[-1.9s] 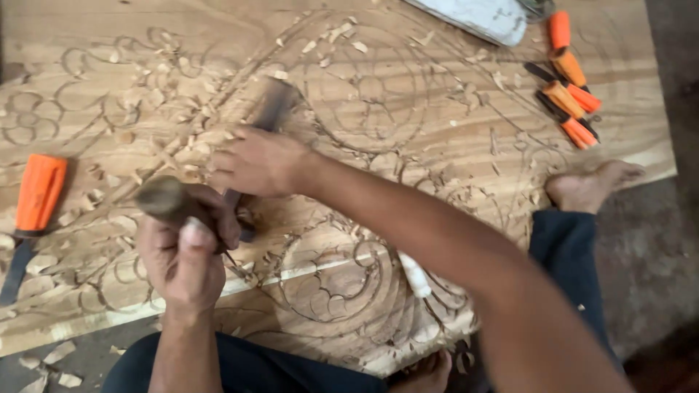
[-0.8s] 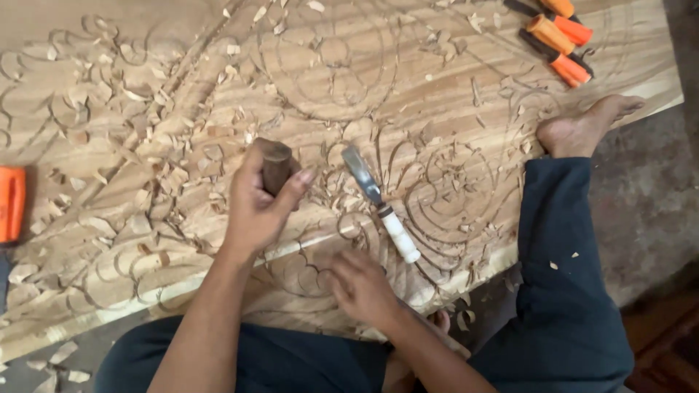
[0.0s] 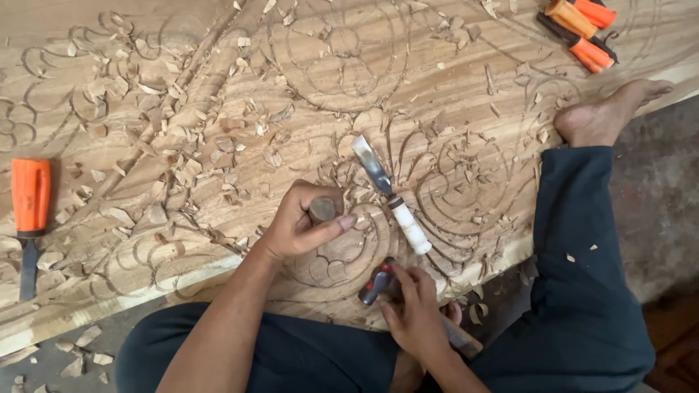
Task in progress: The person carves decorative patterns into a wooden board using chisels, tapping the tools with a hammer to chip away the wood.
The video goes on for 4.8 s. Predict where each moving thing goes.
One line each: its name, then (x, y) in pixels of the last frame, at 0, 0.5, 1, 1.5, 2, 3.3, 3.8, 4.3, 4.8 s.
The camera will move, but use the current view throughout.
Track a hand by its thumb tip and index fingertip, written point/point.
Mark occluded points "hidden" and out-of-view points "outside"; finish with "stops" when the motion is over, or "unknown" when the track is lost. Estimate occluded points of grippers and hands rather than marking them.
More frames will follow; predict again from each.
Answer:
narrow chisel with brown wooden handle: (323, 214) (342, 241) (333, 252) (290, 207) (316, 204) (300, 191) (378, 311) (334, 306) (320, 289)
red-headed ball-peen hammer: (421, 311) (440, 308) (423, 291) (443, 274) (433, 275) (441, 324) (455, 313) (504, 304) (504, 304)
left hand: (349, 221)/(326, 230) (363, 242)/(337, 248) (354, 277)/(345, 266) (315, 208)/(312, 210) (343, 201)/(330, 214) (338, 194)/(314, 206) (388, 340)/(426, 339) (347, 247)/(349, 254) (349, 236)/(345, 232)
right hand: (383, 306)/(394, 267) (426, 310)/(427, 291) (400, 280)/(405, 255) (419, 282)/(420, 271) (408, 285)/(409, 265) (414, 314)/(421, 297) (389, 308)/(376, 286) (344, 289)/(338, 272) (337, 268)/(331, 251)

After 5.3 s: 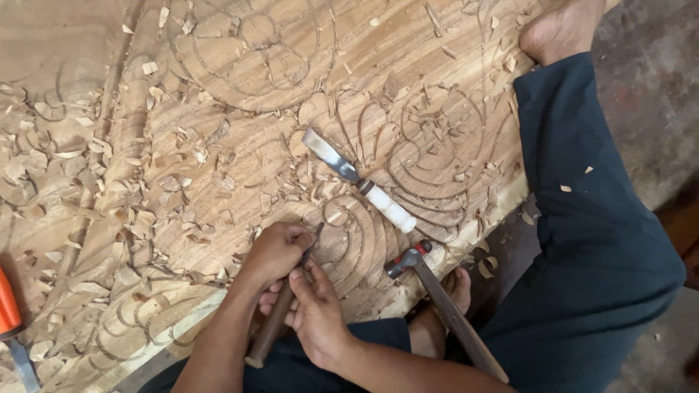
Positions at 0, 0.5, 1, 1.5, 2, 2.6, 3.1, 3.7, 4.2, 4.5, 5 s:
narrow chisel with brown wooden handle: (283, 300) (278, 298) (265, 278) (314, 297) (421, 267) (388, 295) (375, 294) (352, 301) (335, 305) (333, 306) (321, 306)
left hand: (307, 239)/(310, 243) (308, 236)/(310, 242) (311, 229)/(310, 231) (295, 236)/(304, 227) (307, 263)/(301, 239) (345, 271)/(347, 267) (340, 256)/(347, 263) (331, 251)/(339, 255) (322, 253)/(329, 265) (321, 253)/(328, 268) (316, 251)/(320, 261)
right hand: (297, 274)/(287, 261) (293, 270)/(282, 260) (284, 259)/(276, 252) (310, 282)/(303, 254) (414, 260)/(408, 233) (387, 286)/(372, 254) (375, 285)/(356, 261) (355, 293)/(341, 264) (342, 296)/(334, 266) (339, 297)/(331, 268) (326, 298)/(325, 268)

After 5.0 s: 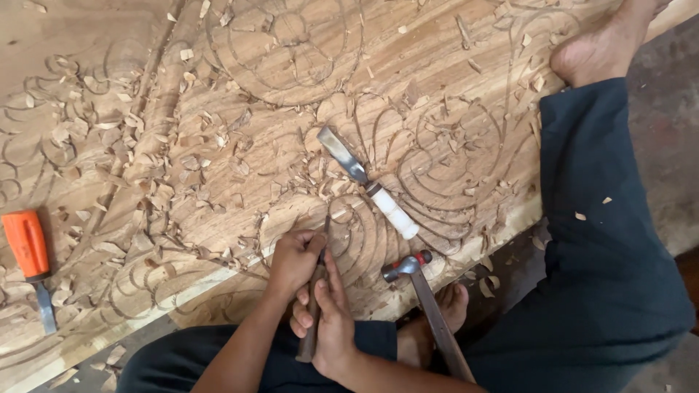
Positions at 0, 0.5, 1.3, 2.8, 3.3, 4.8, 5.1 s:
narrow chisel with brown wooden handle: (317, 291) (306, 296) (342, 284) (346, 289) (373, 289) (427, 167) (418, 168)
left hand: (321, 238)/(324, 249) (319, 234)/(320, 243) (330, 236)/(330, 247) (330, 232)/(331, 246) (323, 240)/(331, 252) (319, 271)/(301, 238) (320, 268)/(294, 231)
right hand: (323, 283)/(327, 255) (310, 278)/(319, 249) (342, 274)/(336, 248) (319, 288)/(330, 246) (339, 304)/(332, 262) (403, 194)/(403, 164) (373, 218)/(372, 184)

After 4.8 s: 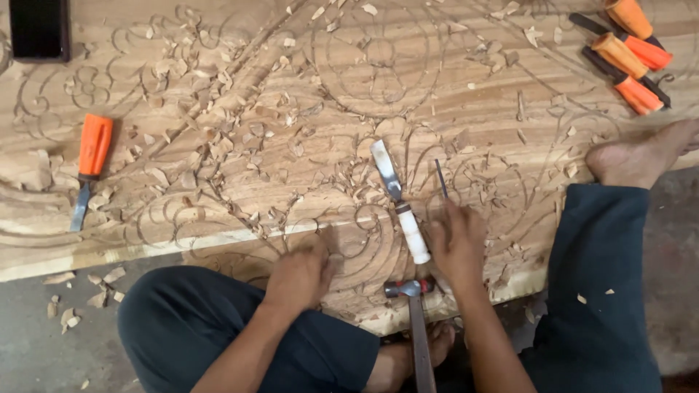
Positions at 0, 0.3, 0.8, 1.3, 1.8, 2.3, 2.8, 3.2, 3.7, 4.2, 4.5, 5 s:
red-headed ball-peen hammer: (418, 333) (418, 333) (413, 317) (493, 224) stops
white-handled wide chisel: (401, 204) (398, 207) (420, 293) (512, 182) (366, 264) (365, 264) (364, 268) (364, 266) (351, 258) (351, 255) (354, 257) (344, 275)
left hand: (335, 265)/(330, 230) (335, 263)/(324, 222) (340, 261)/(319, 218) (335, 267)/(321, 222) (349, 257)/(350, 250) (342, 247)/(348, 259) (338, 245)/(343, 256) (339, 247)/(343, 262) (330, 235)/(338, 251) (330, 235)/(338, 249) (333, 235)/(340, 247) (324, 251)/(334, 260)
right hand: (431, 226)/(441, 200) (398, 236)/(407, 208) (406, 333)/(422, 307) (487, 223)/(502, 203) (383, 296)/(386, 269) (384, 294)/(379, 267) (383, 291)/(375, 268) (383, 290)/(376, 269) (369, 287)/(363, 264) (370, 285)/(364, 261) (371, 287)/(367, 263) (365, 304)/(355, 285)

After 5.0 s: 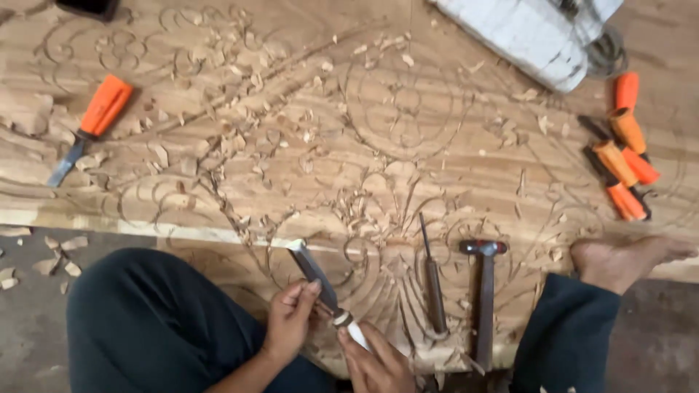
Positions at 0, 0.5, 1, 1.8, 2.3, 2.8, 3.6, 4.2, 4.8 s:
left hand: (320, 279)/(326, 290) (332, 267)/(331, 283) (329, 268)/(330, 280) (316, 283)/(324, 298) (338, 275)/(335, 284) (332, 268)/(331, 281) (334, 266)/(333, 280) (328, 276)/(329, 287) (323, 271)/(325, 289)
right hand: (351, 344)/(347, 321) (347, 334)/(354, 303) (346, 336)/(353, 306) (346, 347)/(348, 316) (348, 345)/(355, 313) (338, 337)/(345, 307) (333, 337)/(344, 306) (343, 338)/(350, 307) (337, 335)/(341, 304)

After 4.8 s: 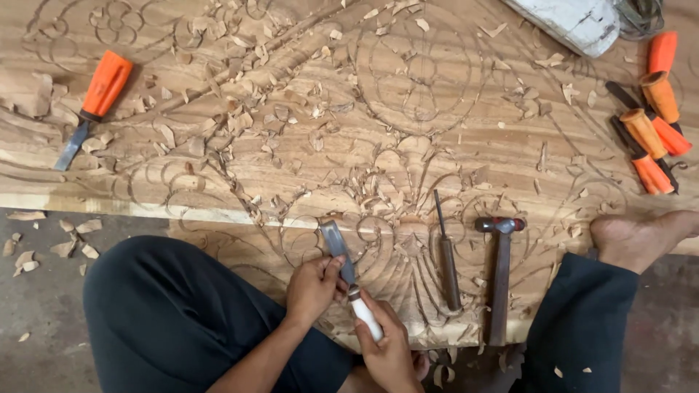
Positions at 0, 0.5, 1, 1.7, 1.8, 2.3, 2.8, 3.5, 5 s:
white-handled wide chisel: (352, 286) (360, 295) (356, 284) (362, 283) (358, 293) (350, 286) (349, 281) (343, 283) (420, 271)
left hand: (342, 258)/(345, 275) (342, 264)/(348, 273) (347, 267)/(348, 283) (351, 268)/(355, 283) (347, 266)/(350, 281) (342, 263)/(346, 279) (341, 259)/(345, 277) (336, 263)/(339, 280) (354, 244)/(351, 225)
right hand: (357, 322)/(361, 291) (370, 326)/(369, 293) (364, 323)/(367, 293) (371, 321)/(375, 294) (367, 324)/(372, 294) (357, 323)/(362, 291) (355, 316)/(360, 286) (349, 324)/(356, 289) (392, 312)/(415, 280)

